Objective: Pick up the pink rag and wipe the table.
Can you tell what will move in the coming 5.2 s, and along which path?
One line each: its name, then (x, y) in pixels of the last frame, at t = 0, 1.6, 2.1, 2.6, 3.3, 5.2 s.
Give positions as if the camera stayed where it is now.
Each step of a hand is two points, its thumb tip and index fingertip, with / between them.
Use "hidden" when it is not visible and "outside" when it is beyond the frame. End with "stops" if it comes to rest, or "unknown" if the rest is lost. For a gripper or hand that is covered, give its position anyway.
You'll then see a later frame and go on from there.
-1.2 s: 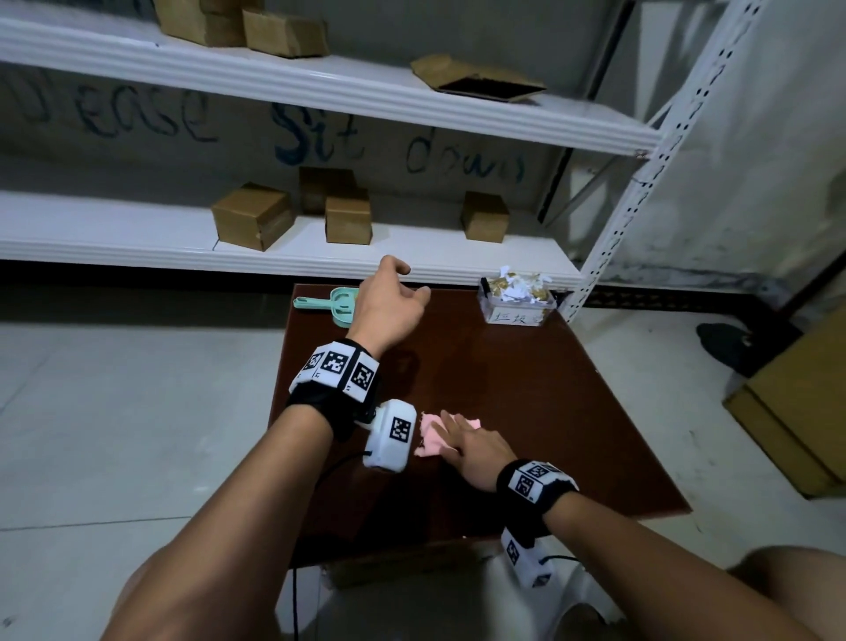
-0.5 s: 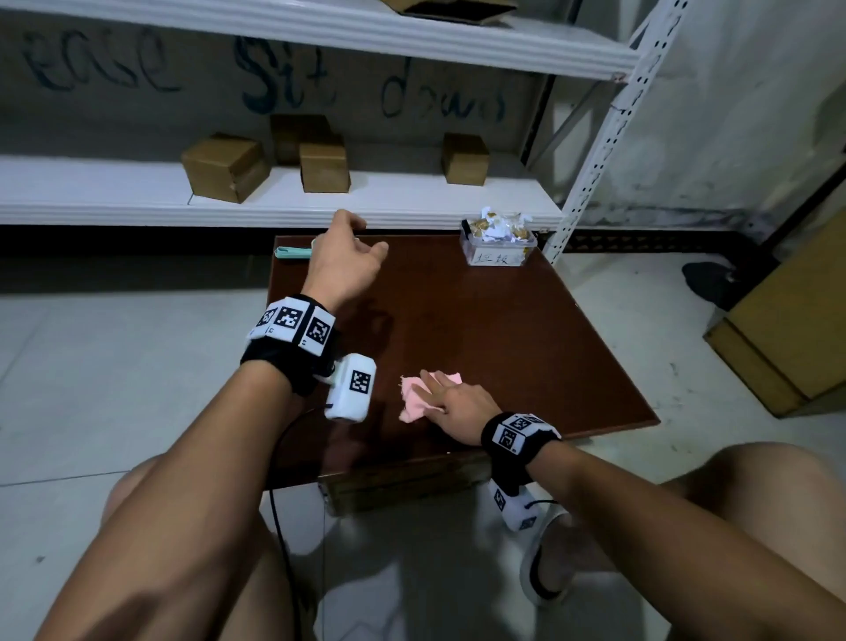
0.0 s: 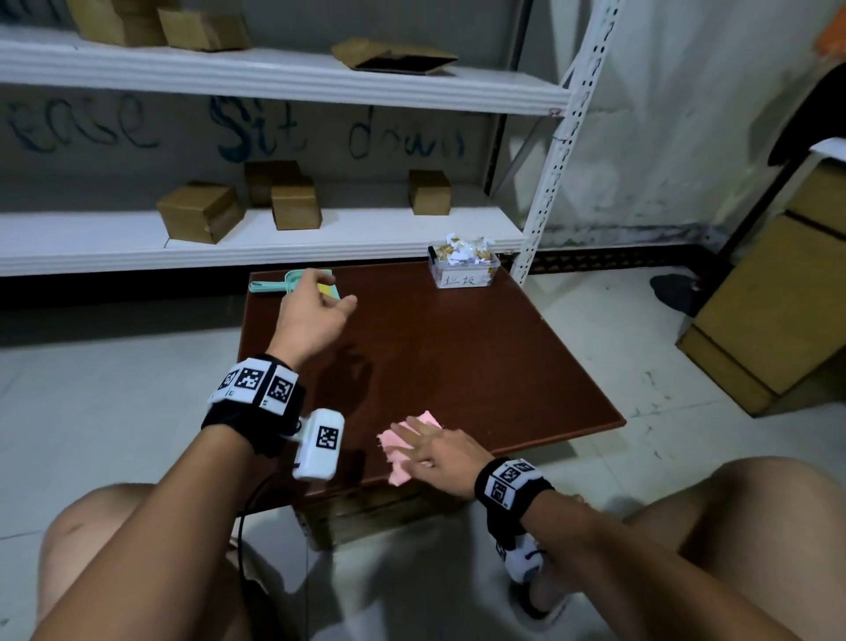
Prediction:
pink rag: (403, 445) (464, 371) hidden hidden (500, 339) (333, 319)
left hand: (355, 296)/(338, 285) (343, 249)/(327, 247) (295, 238)/(280, 239) (293, 233)/(282, 236) (337, 240)/(324, 242) (318, 222)/(310, 224)
right hand: (405, 460)/(391, 446) (451, 374)/(452, 352) unknown

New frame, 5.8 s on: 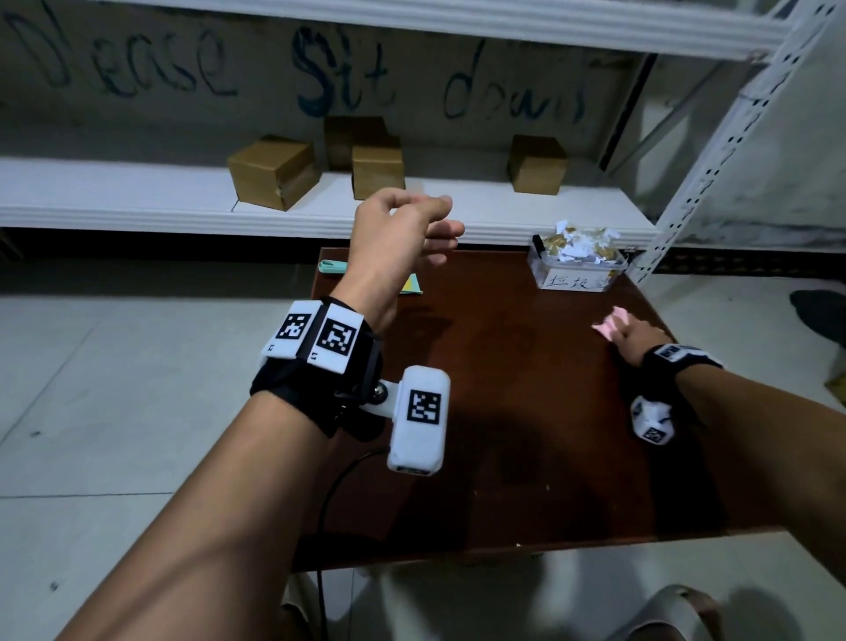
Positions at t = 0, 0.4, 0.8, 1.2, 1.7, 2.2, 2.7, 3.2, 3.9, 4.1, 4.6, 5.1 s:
pink rag: (612, 324) (634, 317) (509, 303) (464, 284) (489, 265) (489, 265) (492, 265) (508, 296) (621, 306) (618, 294) (642, 286) (620, 285)
left hand: (445, 204)/(430, 205) (428, 207)/(419, 211) (430, 199)/(421, 205) (406, 193)/(399, 198) (403, 193)/(397, 200) (409, 187)/(408, 193) (401, 179)/(399, 188) (429, 182)/(422, 191) (458, 199)/(450, 208) (444, 208)/(437, 216) (405, 192)/(404, 195) (402, 189)/(399, 193)
right hand: (605, 326)/(611, 314) (622, 314)/(625, 310) (506, 309)/(501, 285) (461, 293)/(456, 274) (486, 273)/(487, 257) (488, 272)/(488, 258) (491, 271)/(489, 257) (510, 308)/(504, 285) (611, 305)/(624, 295) (612, 297)/(624, 284) (645, 282)/(653, 275) (630, 296)/(625, 271)

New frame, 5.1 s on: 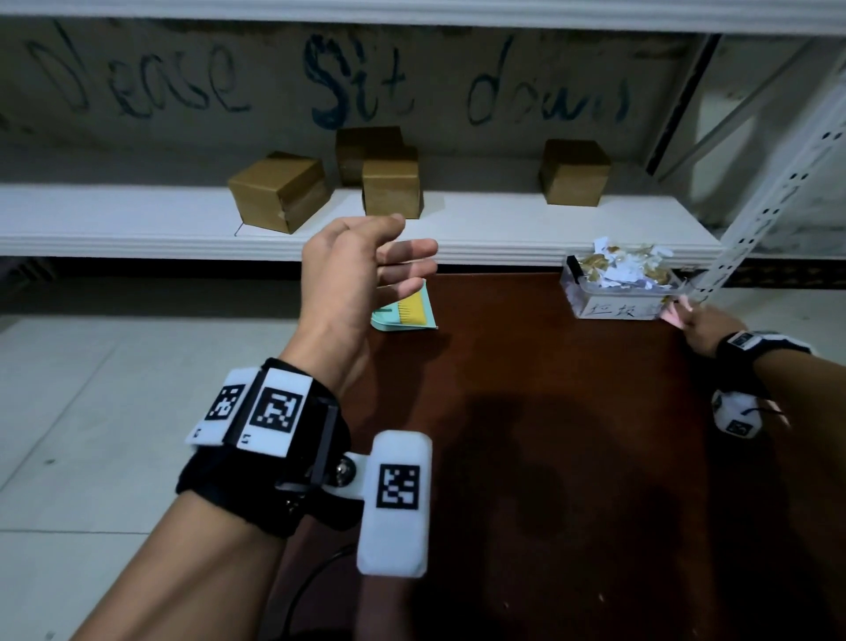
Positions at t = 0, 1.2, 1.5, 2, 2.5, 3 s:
pink rag: (675, 312) (622, 361) (481, 355) (418, 389) (481, 348) (474, 308)
left hand: (397, 224)/(397, 225) (398, 212)/(400, 214) (358, 201)/(364, 208) (330, 196)/(339, 204) (291, 183)/(303, 188) (263, 162)/(286, 174)
right hand: (689, 327)/(682, 296) (610, 373)/(611, 354) (475, 375)/(467, 351) (438, 426)/(386, 385) (507, 362)/(485, 332) (485, 331)/(470, 293)

